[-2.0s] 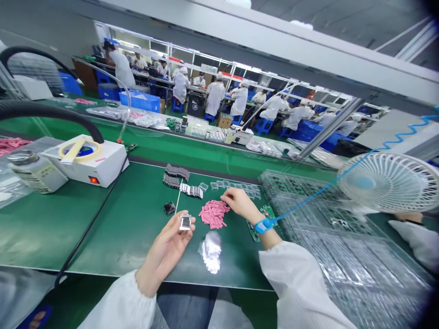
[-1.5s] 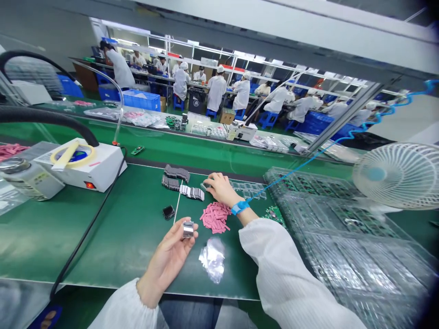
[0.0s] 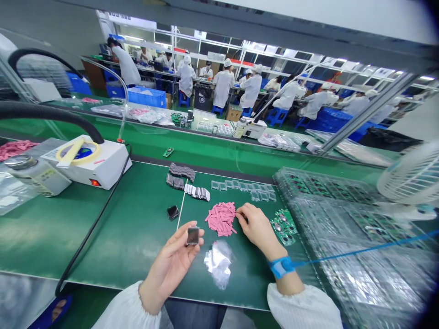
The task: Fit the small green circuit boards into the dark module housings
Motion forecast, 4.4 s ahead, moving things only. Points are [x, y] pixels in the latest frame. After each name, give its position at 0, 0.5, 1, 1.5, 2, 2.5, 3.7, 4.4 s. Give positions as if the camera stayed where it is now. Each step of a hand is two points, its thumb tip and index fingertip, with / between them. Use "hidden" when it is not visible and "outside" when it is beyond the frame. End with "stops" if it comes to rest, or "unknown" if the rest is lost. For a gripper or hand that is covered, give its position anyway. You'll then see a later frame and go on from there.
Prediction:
dark square display module housing: [193, 236] [193, 237] [198, 241] [198, 242] [197, 243] [196, 239] [199, 250] [188, 256]
white square backlight plate: hidden hidden hidden hidden hidden hidden [211, 247] [201, 255]
small pink rubber strip: hidden [235, 215] [213, 229] [198, 234] [196, 234] [196, 231] hidden hidden
left hand: [189, 232]/[193, 223] [189, 233]/[194, 223] [196, 238]/[199, 228] [195, 239]/[200, 229] [194, 238]/[200, 230] [193, 236]/[198, 228] [198, 247]/[203, 240] [186, 255]/[193, 247]
right hand: [238, 212]/[237, 217] [242, 212]/[239, 218] [216, 227]/[217, 236] [203, 230]/[200, 239] [200, 229]/[202, 237] [208, 201]/[210, 211] [214, 253]/[213, 263] [228, 261]/[222, 270]

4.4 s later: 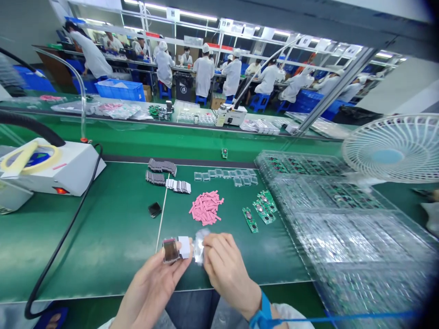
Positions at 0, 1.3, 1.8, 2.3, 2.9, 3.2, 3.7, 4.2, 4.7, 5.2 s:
dark square display module housing: [171, 249] [211, 277] [208, 274] [217, 297] [218, 283] [209, 268] [193, 246] hidden hidden hidden
small green circuit board: [250, 219] [250, 219] [250, 219] [250, 219] [250, 219] [250, 219] [243, 221] [199, 257] stops
white square backlight plate: [184, 247] [214, 275] [211, 272] [219, 298] [219, 283] [209, 269] [193, 246] hidden hidden hidden
small pink rubber strip: hidden [211, 262] [215, 271] [219, 280] [219, 271] [209, 255] [191, 235] hidden hidden hidden
left hand: [169, 249]/[174, 240] [212, 272]/[216, 260] [209, 271]/[212, 255] [216, 295]/[212, 263] [213, 281]/[208, 262] [203, 262]/[205, 245] [189, 246]/[192, 229] [193, 251]/[195, 235] [191, 254]/[190, 237] [194, 255]/[189, 238]
right hand: [210, 247]/[205, 257] [228, 289]/[214, 278] [225, 291]/[209, 285] [216, 294]/[216, 294] [211, 295]/[214, 288] [235, 245]/[232, 239] [247, 225]/[249, 227] [210, 256]/[210, 279] [210, 256]/[213, 281] [208, 256]/[208, 282]

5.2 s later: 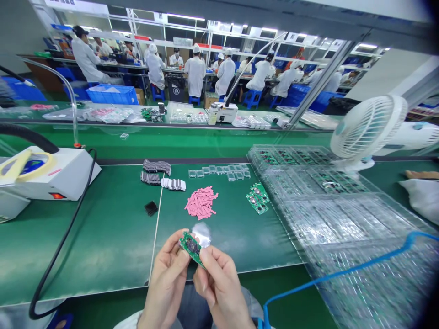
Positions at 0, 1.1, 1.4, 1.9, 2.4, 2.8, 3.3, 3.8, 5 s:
dark square display module housing: hidden [194, 257] [194, 262] [198, 266] [202, 264] [203, 264] [206, 269] [208, 254] hidden
small green circuit board: [193, 248] [200, 257] [198, 258] [200, 261] [203, 259] [205, 261] [209, 264] [210, 252] [161, 179]
small pink rubber strip: hidden hidden hidden [190, 264] [196, 263] [197, 264] [205, 268] [208, 254] hidden
left hand: [188, 245]/[185, 231] [192, 252]/[192, 254] [190, 256]/[189, 262] [196, 265]/[197, 267] [199, 264]/[200, 264] [200, 266]/[202, 265] [201, 270]/[212, 263] [204, 261]/[210, 249] [158, 174]/[163, 171]
right hand: [201, 245]/[203, 270] [198, 262]/[198, 266] [199, 264]/[197, 268] [203, 269]/[199, 269] [206, 267]/[205, 265] [208, 269]/[205, 270] [215, 272]/[212, 265] [214, 258]/[214, 262] [199, 137]/[200, 135]

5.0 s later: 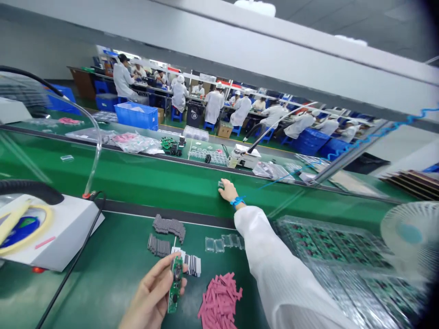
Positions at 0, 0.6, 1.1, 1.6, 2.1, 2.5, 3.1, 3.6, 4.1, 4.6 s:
dark square display module housing: hidden hidden hidden hidden hidden hidden hidden hidden [226, 297] [229, 322]
small green circuit board: [176, 283] [173, 280] [215, 322] outside [231, 328] outside outside outside [233, 314] outside
clear square plastic cover: [221, 185] [196, 236] [197, 247] stops
left hand: [172, 268]/[177, 253] [170, 267]/[173, 251] [215, 304]/[217, 281] [233, 307]/[236, 288] [229, 306]/[233, 287] [230, 308]/[232, 290] [231, 309]/[236, 292] [228, 308]/[230, 291] [229, 303]/[220, 283] [230, 328]/[227, 317]
right hand: [217, 185]/[219, 181] [193, 244]/[189, 231] outside/[209, 286] outside/[234, 301] outside/[225, 291] outside/[224, 297] outside/[227, 296] outside/[223, 297] [229, 318]/[230, 319] outside

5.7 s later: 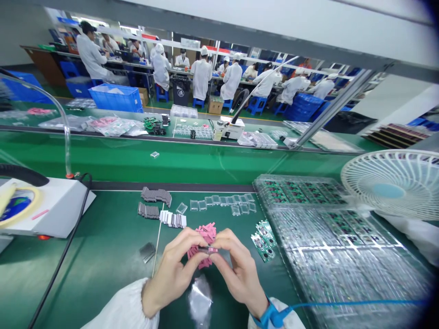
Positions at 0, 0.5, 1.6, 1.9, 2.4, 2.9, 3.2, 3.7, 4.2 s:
dark square display module housing: [208, 250] [207, 254] [204, 266] [190, 228] [167, 212] [175, 221] [182, 232] hidden hidden
small green circuit board: [207, 248] [208, 251] [205, 264] [190, 226] [166, 214] [170, 218] [176, 229] [197, 248] [204, 264]
small pink rubber strip: [213, 250] hidden hidden [192, 229] [186, 225] [180, 221] hidden hidden hidden
clear square plastic cover: hidden hidden hidden hidden [193, 156] [207, 177] [222, 221] [229, 224] [229, 224]
left hand: [205, 252]/[209, 248] [204, 257]/[209, 249] [199, 266]/[207, 266] [184, 224]/[185, 223] [166, 208]/[167, 205] [171, 221]/[169, 210] [178, 235]/[178, 225] [187, 247]/[189, 232] [207, 249]/[196, 247]
right hand: [214, 253]/[210, 252] [215, 258]/[213, 257] [209, 268]/[207, 270] [196, 232]/[196, 227] [191, 158]/[193, 154] [207, 182]/[204, 174] [224, 227]/[217, 214] [201, 253]/[197, 236] [193, 274]/[194, 235]

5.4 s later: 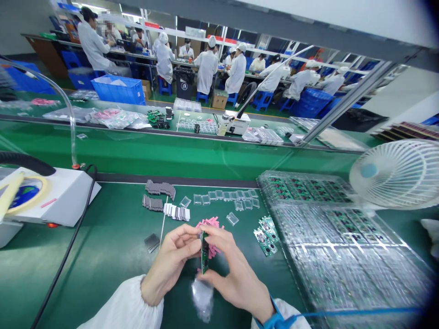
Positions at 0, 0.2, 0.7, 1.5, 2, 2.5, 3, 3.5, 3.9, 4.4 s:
dark square display module housing: [202, 241] [202, 240] [201, 237] hidden hidden hidden [198, 242] [198, 247] [200, 246] [211, 249]
small green circuit board: [204, 252] [206, 250] [206, 250] [201, 248] [200, 251] [202, 244] [204, 245] [203, 248] [205, 245] [211, 244]
small pink rubber strip: hidden hidden hidden hidden hidden hidden hidden [192, 243] [197, 246] [211, 248]
left hand: [202, 240]/[199, 233] [203, 241]/[201, 233] [200, 234]/[203, 225] [197, 233]/[199, 224] [196, 238]/[197, 229] [200, 236]/[194, 218] [198, 243]/[197, 236] [198, 245]/[198, 244] [204, 250]/[206, 244] [210, 255]/[210, 243]
right hand: [200, 273]/[203, 240] [201, 276]/[203, 235] [199, 273]/[201, 231] [195, 271]/[197, 228] [194, 275]/[195, 232] [199, 253]/[200, 239] [204, 249]/[202, 248] [203, 252]/[200, 253] [209, 251]/[205, 249] [217, 251]/[214, 248]

